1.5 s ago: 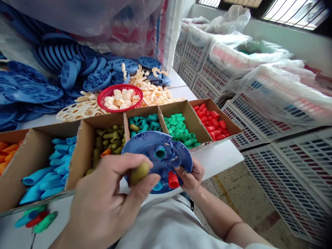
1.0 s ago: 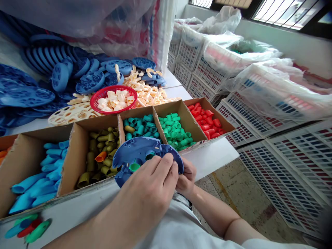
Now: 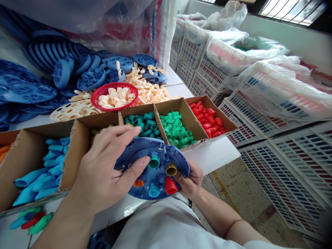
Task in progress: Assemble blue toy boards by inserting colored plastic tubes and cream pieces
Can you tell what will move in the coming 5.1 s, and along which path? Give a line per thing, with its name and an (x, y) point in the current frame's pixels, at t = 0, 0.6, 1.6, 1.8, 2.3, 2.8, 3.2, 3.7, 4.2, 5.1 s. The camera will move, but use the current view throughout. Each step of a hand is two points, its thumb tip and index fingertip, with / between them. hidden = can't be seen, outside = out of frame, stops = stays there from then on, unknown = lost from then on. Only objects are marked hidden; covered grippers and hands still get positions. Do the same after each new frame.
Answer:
blue round toy board with colored tubes: (153, 167) (159, 158) (166, 154) (167, 153) (167, 151) (165, 151) (169, 146) (157, 164) (155, 168) (161, 174)
olive plastic tube: (171, 169) (178, 162) (183, 159) (185, 158) (186, 157) (183, 157) (187, 152) (175, 167) (174, 161) hidden
left hand: (138, 154)/(142, 130) (144, 158)/(137, 159) (155, 164)/(143, 168) (153, 166)/(147, 177) (166, 181)/(160, 177) (168, 179)/(170, 180) (166, 172)/(165, 170) (130, 139)/(138, 125) (139, 153)/(135, 136) (169, 162)/(158, 182)
right hand: (173, 171)/(169, 169) (178, 164)/(176, 158) (183, 161)/(181, 157) (185, 159)/(183, 160) (186, 160)/(184, 158) (183, 158)/(182, 155) (186, 155)/(185, 151) (175, 171)/(174, 159) (180, 166)/(185, 145) (174, 168)/(173, 150)

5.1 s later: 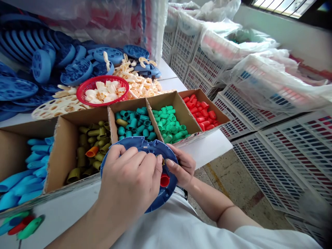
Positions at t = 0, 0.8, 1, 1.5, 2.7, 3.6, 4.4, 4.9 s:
blue round toy board with colored tubes: (153, 169) (145, 173) (141, 177) (148, 179) (148, 166) (151, 174) (155, 161) (153, 163)
olive plastic tube: hidden (164, 161) (162, 172) (164, 170) (166, 164) (171, 167) (174, 157) (173, 160)
left hand: (160, 157)/(150, 178) (129, 145)/(128, 136) (131, 145)/(138, 140) (138, 156)/(142, 138) (118, 163)/(121, 156) (119, 100)/(108, 101) (124, 156)/(121, 146) (130, 152)/(124, 129)
right hand: (166, 163)/(165, 144) (172, 164)/(173, 145) (169, 183)/(172, 153) (171, 164)/(168, 151) (175, 155)/(171, 142) (179, 157)/(180, 146) (182, 149)/(185, 136) (183, 150)/(187, 138)

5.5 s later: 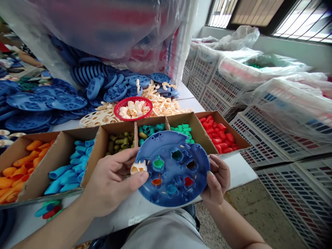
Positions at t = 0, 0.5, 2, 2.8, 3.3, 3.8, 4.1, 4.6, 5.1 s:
blue round toy board with colored tubes: (173, 169) (174, 177) (166, 187) (164, 191) (162, 187) (175, 177) (177, 177) (181, 183) (184, 179)
olive plastic tube: (191, 165) (190, 172) (180, 174) (174, 178) (179, 174) (189, 167) (190, 166) (199, 175) (202, 172)
cream hollow plastic piece: (139, 169) (144, 183) (137, 193) (135, 197) (131, 196) (145, 181) (147, 179) (153, 186) (156, 185)
cream hollow plastic piece: hidden hidden (169, 151) (162, 164) (171, 158) (184, 151) (185, 150) (194, 157) (197, 155)
left hand: (151, 178)/(156, 151) (134, 143)/(134, 139) (171, 151)/(173, 149) (169, 172)/(165, 171) (166, 164)/(167, 150) (126, 111)/(121, 113) (146, 114)/(144, 115) unknown
right hand: (211, 174)/(213, 156) (199, 171)/(203, 160) (192, 174)/(192, 163) (187, 179)/(185, 168) (191, 174)/(193, 164) (201, 169)/(205, 158) (202, 168)/(206, 158) (212, 178)/(216, 168) (217, 175)/(218, 166)

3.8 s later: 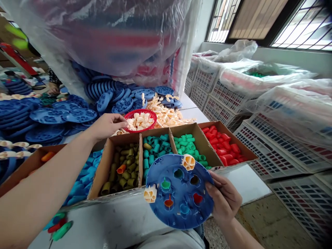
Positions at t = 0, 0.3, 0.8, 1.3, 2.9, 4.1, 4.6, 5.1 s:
blue round toy board with colored tubes: (180, 191) (182, 191) (185, 197) (186, 193) (183, 202) hidden outside outside
olive plastic tube: (195, 180) (196, 179) (205, 189) (208, 186) (196, 183) hidden outside outside
cream hollow plastic piece: (150, 194) (152, 192) (158, 200) (161, 199) (149, 198) hidden hidden outside
cream hollow plastic piece: (188, 163) (190, 162) (199, 169) (201, 168) (186, 161) hidden outside outside
cream curved plastic piece: hidden hidden hidden hidden (166, 150) hidden outside outside
left hand: (132, 124)/(128, 125) (151, 126)/(149, 127) unknown
right hand: (207, 182)/(210, 171) (208, 181)/(211, 171) (218, 192)/(223, 181) (224, 189)/(224, 180) (215, 185)/(213, 178) unknown

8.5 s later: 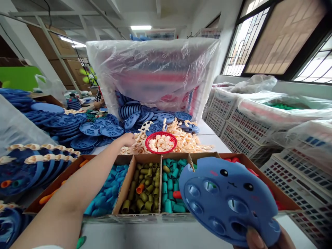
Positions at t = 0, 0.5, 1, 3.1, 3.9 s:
blue toy board with cartoon face: hidden (224, 204) (205, 190) (173, 217) (169, 235)
cream disc with holes: hidden (127, 140) hidden (171, 234) outside
left hand: (150, 142)/(148, 141) (132, 134)/(127, 135) unknown

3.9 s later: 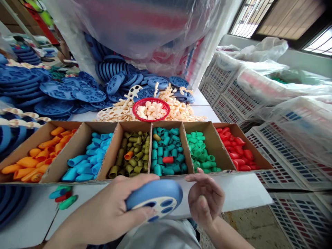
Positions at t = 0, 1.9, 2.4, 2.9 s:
blue toy board with cartoon face: (155, 196) (176, 221) (146, 201) (171, 191)
left hand: (151, 207)/(157, 179) (146, 216)/(162, 195) (131, 209)/(126, 165) (41, 229)/(28, 205)

